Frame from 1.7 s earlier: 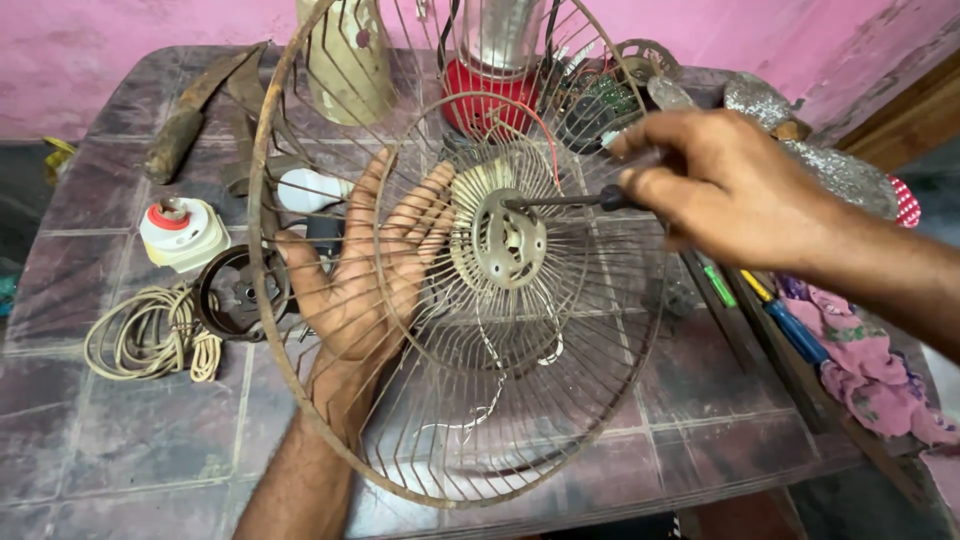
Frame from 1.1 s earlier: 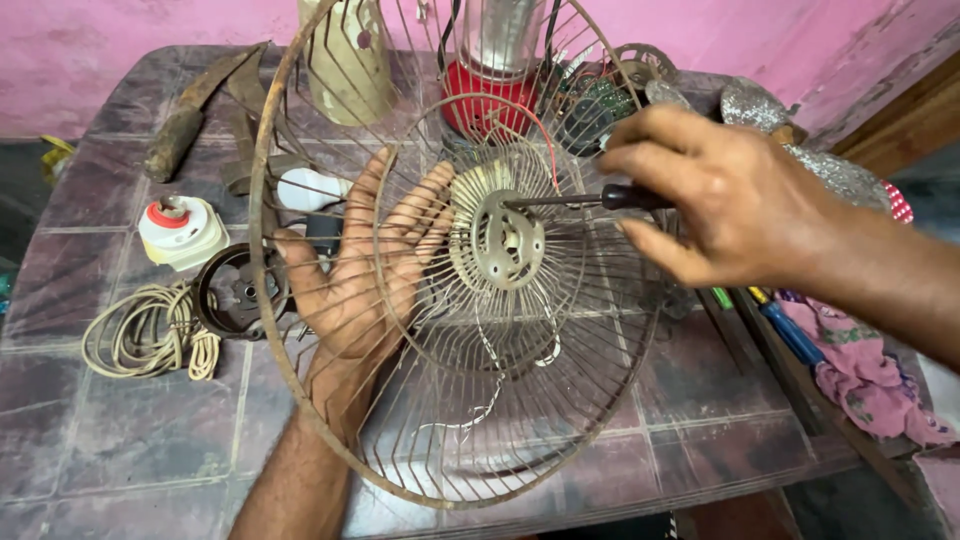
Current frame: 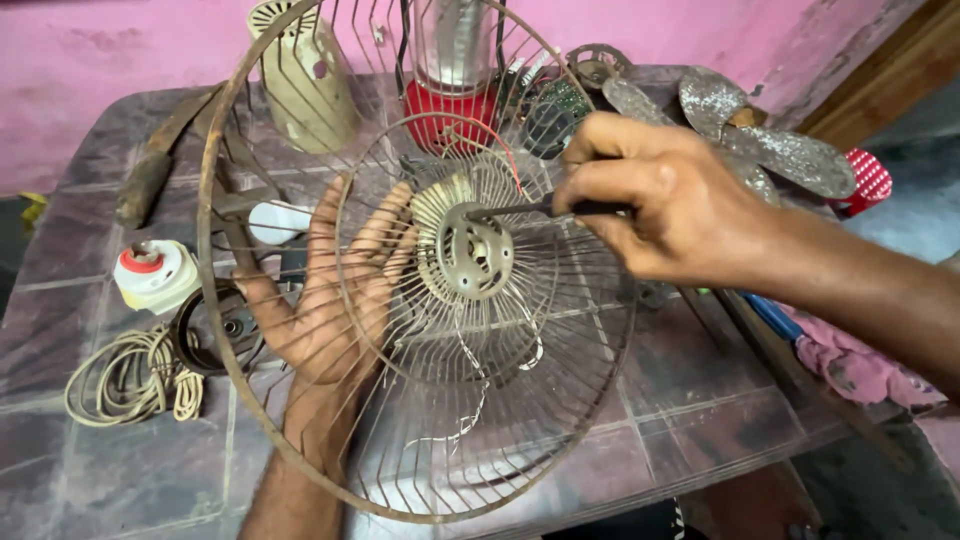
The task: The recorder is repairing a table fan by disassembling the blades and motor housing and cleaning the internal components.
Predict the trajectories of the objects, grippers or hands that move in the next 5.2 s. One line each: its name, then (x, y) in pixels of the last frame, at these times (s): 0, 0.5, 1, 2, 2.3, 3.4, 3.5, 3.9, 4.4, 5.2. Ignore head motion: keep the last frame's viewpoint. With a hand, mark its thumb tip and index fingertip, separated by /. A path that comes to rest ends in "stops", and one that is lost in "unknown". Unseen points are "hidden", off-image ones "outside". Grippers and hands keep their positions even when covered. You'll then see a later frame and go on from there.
black-handled screwdriver: (552, 207) (553, 198) (551, 202) (537, 196) (539, 188) (555, 191) (555, 190) (555, 194) (553, 203) (554, 203)
left hand: (231, 275)/(344, 176) (232, 281)/(344, 177) (233, 281)/(341, 175) (228, 287)/(337, 178) (222, 280)/(339, 179) (221, 279)/(337, 178) (220, 278)/(338, 178) (222, 280)/(339, 177) (220, 287)/(338, 178) (219, 292)/(336, 179)
right hand: (571, 224)/(564, 199) (566, 214)/(564, 182) (564, 218)/(575, 177) (565, 218)/(551, 189) (561, 197)/(556, 173) (575, 176)/(589, 184) (575, 176)/(590, 183) (575, 179)/(581, 179) (583, 211)/(577, 189) (580, 202)/(585, 192)

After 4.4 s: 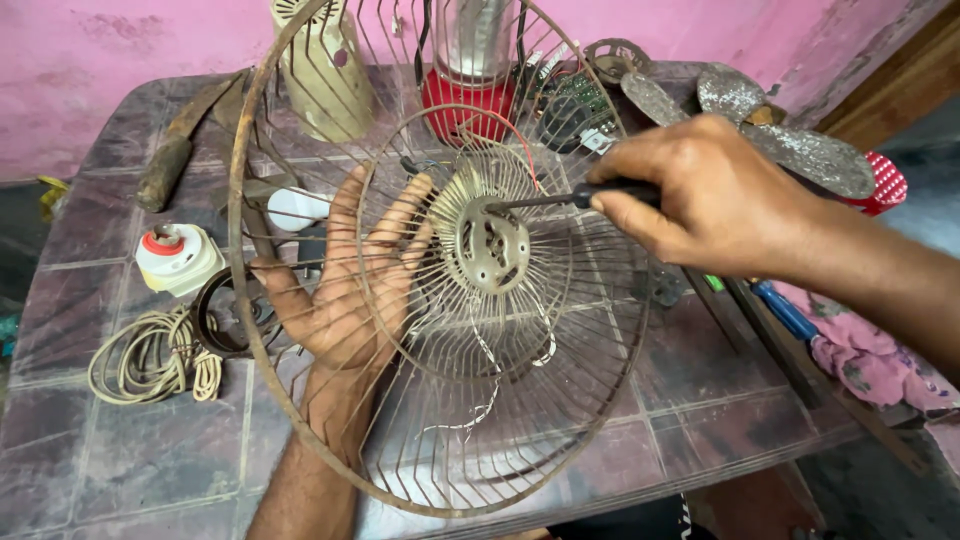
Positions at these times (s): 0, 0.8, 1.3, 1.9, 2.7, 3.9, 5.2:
rusty wire fan guard: (453, 245) (451, 247) (451, 247) (419, 254) (436, 251) (450, 244) (476, 253)
black-handled screwdriver: (579, 197) (580, 197) (569, 193) (562, 204) (485, 195) (603, 262) (586, 319)
fan motor with cream cover and cord: (463, 222) (463, 222) (463, 222) (451, 237) (447, 243) (471, 250) (471, 250)
left hand: (253, 270)/(366, 166) (252, 275)/(364, 167) (252, 276)/(361, 168) (227, 316)/(314, 166) (248, 298)/(328, 171) (184, 251)/(298, 174) (444, 522)/(426, 504)
right hand: (610, 206)/(604, 183) (607, 196)/(612, 187) (596, 193)/(596, 180) (597, 227)/(593, 189) (465, 218)/(456, 196) (554, 270)/(558, 260) (542, 350)/(537, 347)

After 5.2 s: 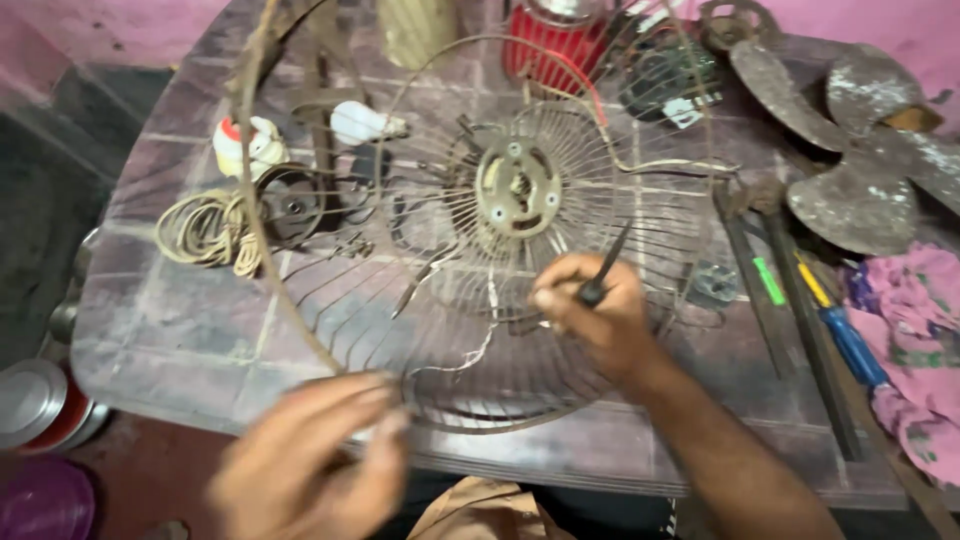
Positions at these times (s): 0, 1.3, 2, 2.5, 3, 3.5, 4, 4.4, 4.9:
rusty wire fan guard: (502, 187) (491, 183) (503, 168) (515, 163) (484, 151) (503, 128) (528, 111) (631, 115) (753, 95)
black-handled screwdriver: (600, 279) (772, 191) (814, 183) (874, 217) (794, 191) (787, 197) (824, 207) (867, 212) (921, 227)
white string: (489, 333) (489, 333) (489, 333) (489, 333) (489, 333) (489, 333) (503, 320) (517, 308) (440, 219)
left hand: (387, 409)/(370, 385) (252, 336)/(293, 258) (424, 395)/(357, 278) (413, 383)/(365, 278) (356, 401)/(300, 256) (531, 391)/(547, 285) (503, 354)/(497, 323) (444, 351)/(456, 331) (238, 283)/(260, 281)
right hand: (545, 299)/(542, 295) (727, 180)/(724, 171) (762, 170)/(762, 159) (872, 176)/(838, 174) (805, 195)/(721, 151) (784, 191)/(718, 162) (811, 194)/(753, 159) (870, 198)/(806, 160) (925, 201)/(881, 153)

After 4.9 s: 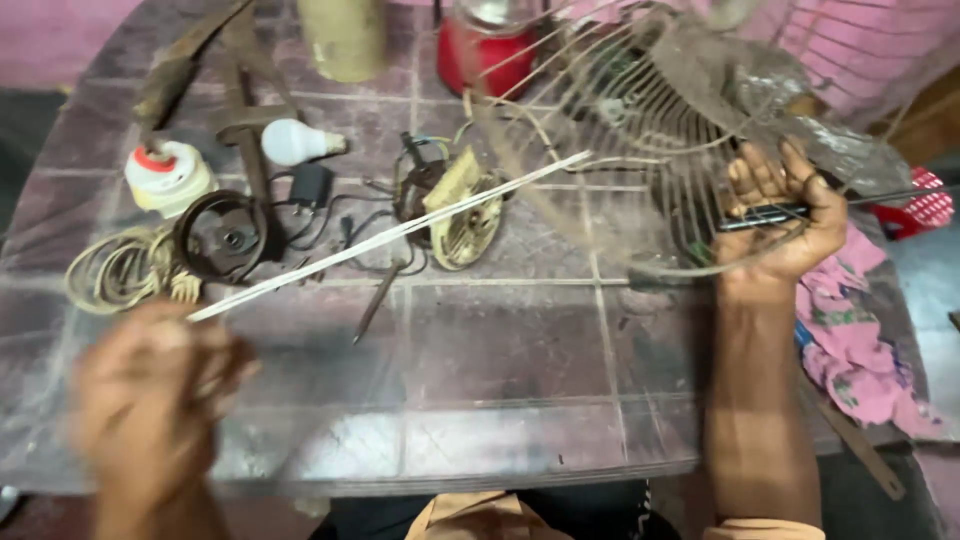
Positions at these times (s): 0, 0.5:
rusty wire fan guard: (675, 98) (585, 192)
black-handled screwdriver: (825, 207) (827, 351)
white string: (393, 235) (485, 405)
left hand: (176, 327)/(203, 321) (574, 283)/(544, 274)
right hand: (826, 184)/(786, 145) (803, 334)/(752, 288)

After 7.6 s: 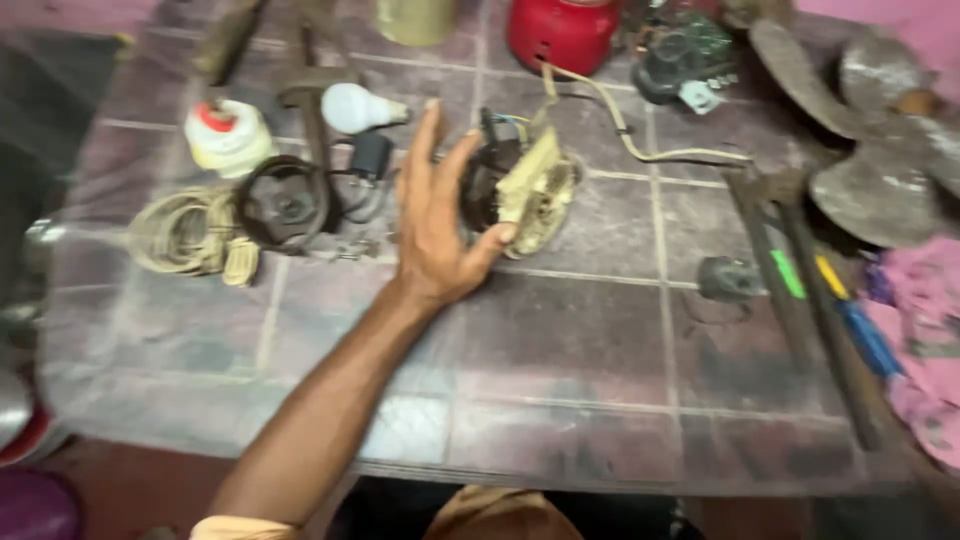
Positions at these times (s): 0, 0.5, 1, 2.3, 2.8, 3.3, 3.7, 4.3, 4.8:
black-handled screwdriver: hidden hidden (640, 239) (648, 263) (648, 263) (637, 269) (670, 178) (700, 207) (663, 236)
fan motor with cream cover and cord: (518, 187) (530, 188) (536, 185) (527, 184) (541, 183) (523, 195) (533, 188) (541, 191) (531, 185)
left hand: (519, 226)/(471, 132) (521, 222)/(478, 127) (540, 220)/(504, 139) (520, 222)/(484, 139) (527, 227)/(493, 142) (522, 227)/(483, 148) (536, 220)/(490, 143) (549, 212)/(524, 134) (555, 217)/(530, 147)

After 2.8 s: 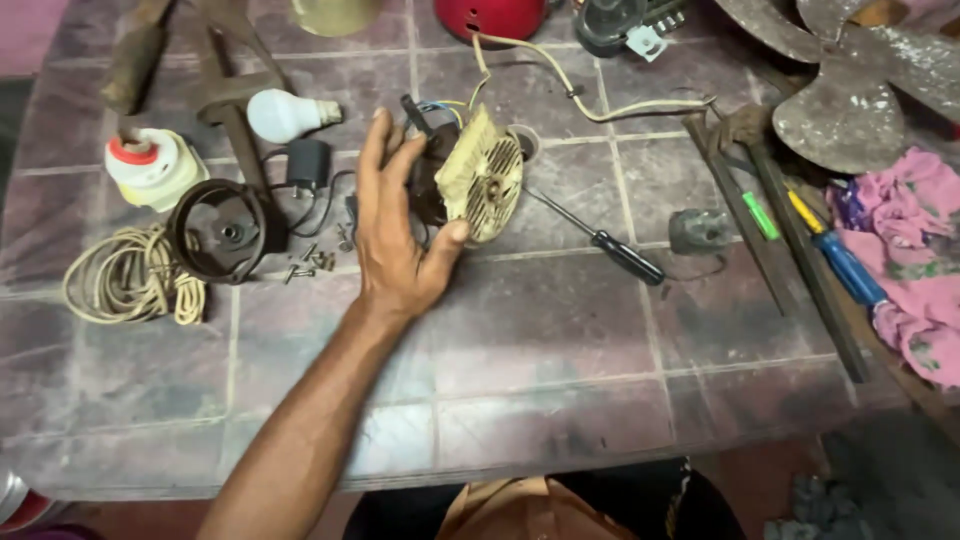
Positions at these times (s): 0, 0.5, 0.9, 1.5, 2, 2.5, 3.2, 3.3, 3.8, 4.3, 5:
black-handled screwdriver: (598, 237) (585, 243) (600, 147) (634, 174) (601, 209) (591, 209) (603, 176) (598, 174) (573, 192) (582, 188) (587, 203)
fan motor with cream cover and cord: (468, 174) (452, 189) (462, 180) (471, 182) (460, 175) (461, 176) (449, 221) (450, 214) (453, 210) (457, 207) hidden
left hand: (461, 223)/(410, 137) (457, 222)/(400, 145) (471, 212)/(406, 138) (484, 202)/(441, 123) (493, 205)/(452, 136) (489, 204)/(453, 133) (392, 146)/(423, 124) (396, 142)/(430, 135) (397, 150)/(399, 107) (349, 143)/(333, 122) unknown
right hand: (761, 290)/(780, 243) (593, 263)/(591, 226) (616, 158)/(610, 138) (640, 195)/(640, 160) (630, 221)/(624, 195) (611, 216)/(612, 192) (624, 203)/(615, 167) (609, 206)/(599, 170) (581, 213)/(583, 182) (588, 203)/(591, 175) (888, 103)/(898, 96)

